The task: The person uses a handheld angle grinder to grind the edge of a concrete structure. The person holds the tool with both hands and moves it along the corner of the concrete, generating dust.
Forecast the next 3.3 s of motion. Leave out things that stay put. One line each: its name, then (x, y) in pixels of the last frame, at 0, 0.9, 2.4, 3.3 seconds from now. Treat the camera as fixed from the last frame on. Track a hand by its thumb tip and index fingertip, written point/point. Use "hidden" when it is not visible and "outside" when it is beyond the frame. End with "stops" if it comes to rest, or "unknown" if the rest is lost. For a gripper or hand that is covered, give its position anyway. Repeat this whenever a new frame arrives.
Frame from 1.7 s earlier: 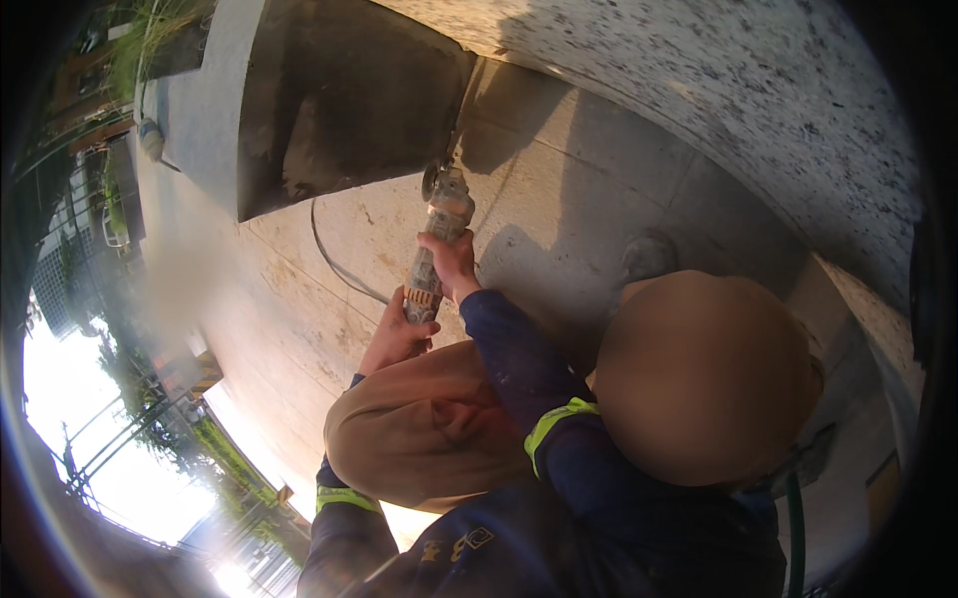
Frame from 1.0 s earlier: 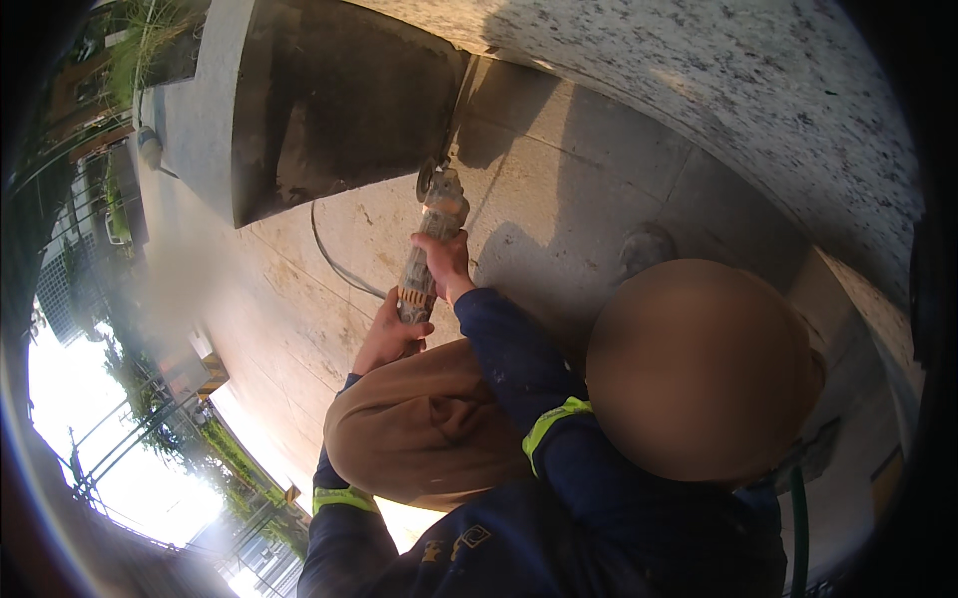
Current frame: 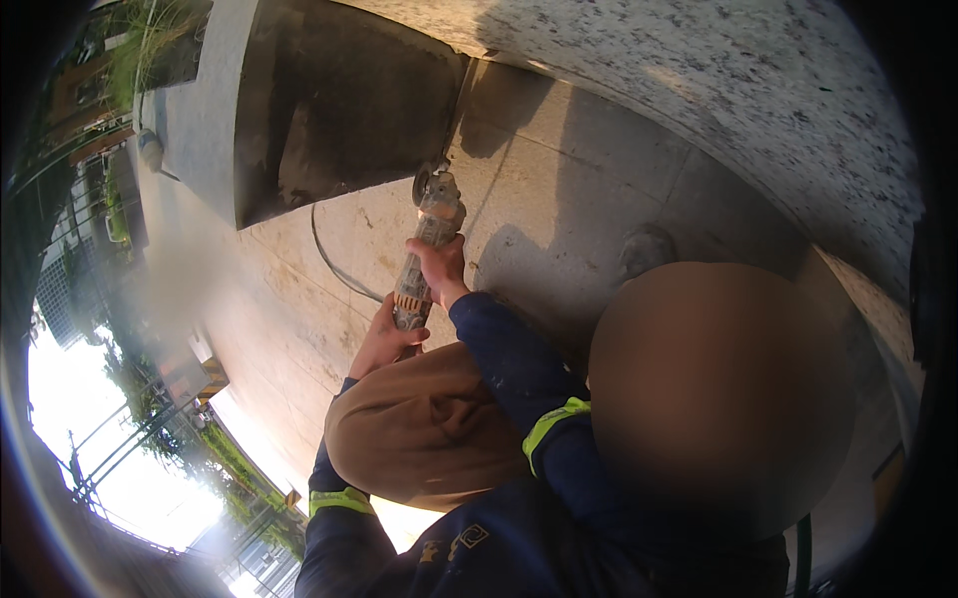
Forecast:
orange and gray corded angle grinder: (427, 250) (439, 258) (373, 259) (368, 263)
left hand: (429, 332)/(416, 297) (443, 337)/(432, 301) (402, 336)/(366, 310) (404, 338)/(376, 321)
right hand: (410, 242)/(441, 236) (424, 239)/(449, 233) (338, 281)/(380, 235) (330, 285)/(372, 237)

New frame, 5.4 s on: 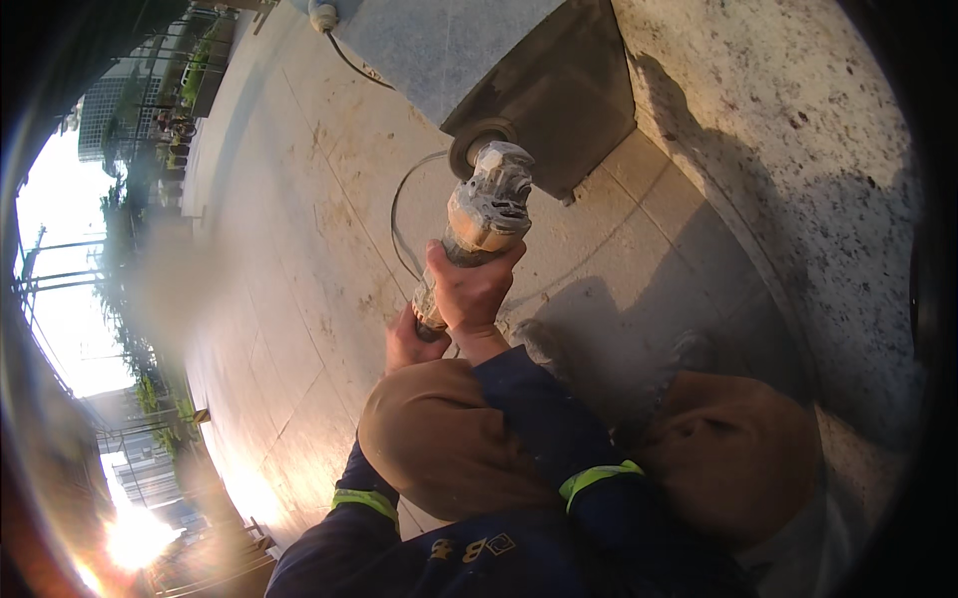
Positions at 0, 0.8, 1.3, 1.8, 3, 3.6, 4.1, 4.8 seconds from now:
orange and gray corded angle grinder: (469, 247) (474, 240) (473, 235) (473, 233) (477, 241) (505, 237) (535, 216) (554, 224)
left hand: (446, 328)/(428, 298) (448, 328)/(432, 296) (450, 325)/(433, 292) (452, 324)/(435, 291) (448, 330)/(431, 292) (426, 324)/(393, 284) (493, 549)/(489, 538) (491, 576)/(487, 566)
right hand: (434, 240)/(495, 223) (438, 236)/(498, 220) (441, 228)/(503, 212) (442, 227)/(501, 208) (445, 232)/(502, 219) (491, 213)/(554, 187) (546, 174)/(584, 136) (563, 164)/(591, 124)

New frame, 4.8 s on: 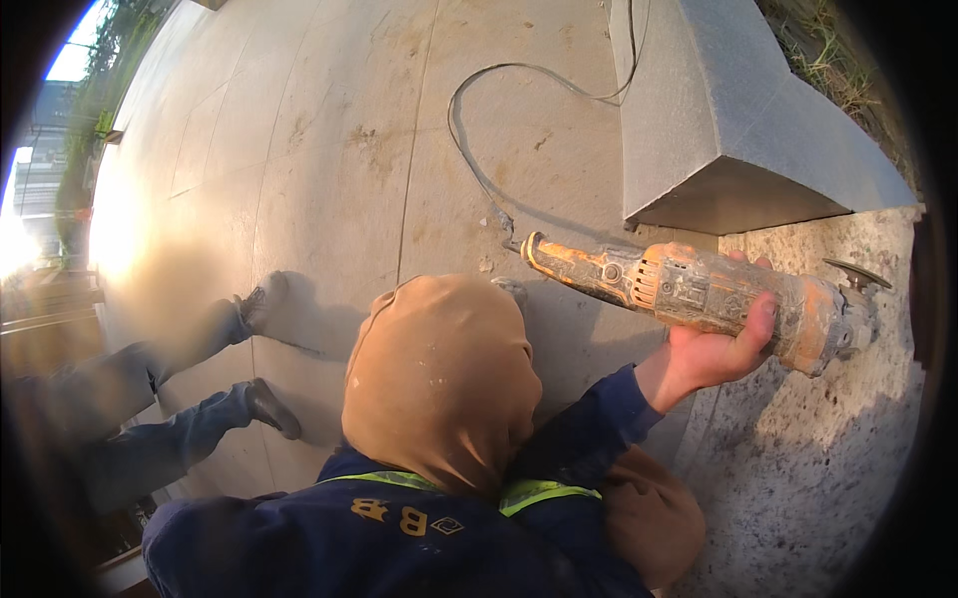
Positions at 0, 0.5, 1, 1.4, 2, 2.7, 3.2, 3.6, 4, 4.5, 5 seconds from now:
orange and gray corded angle grinder: (698, 290) (765, 313) (810, 315) (775, 329) (724, 324) (694, 275) (691, 288) (678, 312) (683, 354) (724, 390) (764, 375)
left hand: (328, 481)/(327, 467) (341, 463)/(354, 438) (343, 426)/(360, 423) (329, 313)/(318, 327) (536, 241)/(576, 251) (716, 268)/(742, 262) (728, 264)/(759, 266) (670, 276)/(700, 296) (426, 215)/(426, 202) (344, 281)/(333, 284) (347, 304)/(335, 311)
right hand: (771, 297)/(773, 266) (849, 341)/(842, 295) (912, 324)/(903, 294) (880, 364)/(883, 333) (811, 364)/(810, 341) (767, 319)/(766, 297) (775, 363)/(774, 322) (768, 392)/(766, 336) (769, 441)/(779, 367) (798, 461)/(810, 400) (837, 425)/(834, 364)

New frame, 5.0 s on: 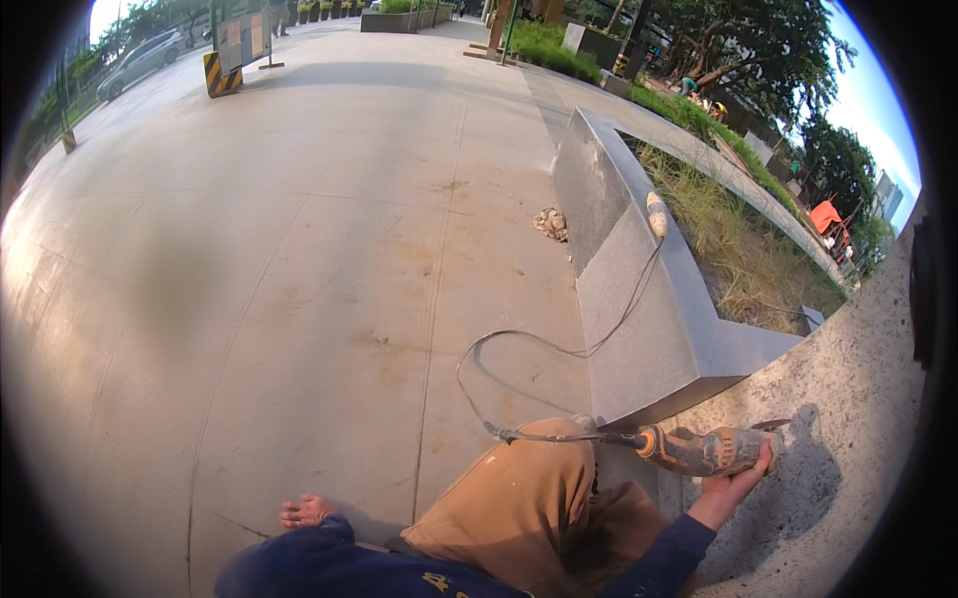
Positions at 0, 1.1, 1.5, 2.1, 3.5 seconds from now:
orange and gray corded angle grinder: (718, 451) (650, 479) (630, 482) (625, 481) (604, 474)
left hand: (307, 496)/(292, 500) (602, 505)/(605, 470) (616, 510)/(603, 495) (608, 507)/(604, 495) (576, 495)/(581, 484)
right hand: (767, 439)/(751, 426) (669, 469)/(674, 470) (652, 471)/(644, 464) (646, 475)/(635, 468) (628, 462)/(615, 459)

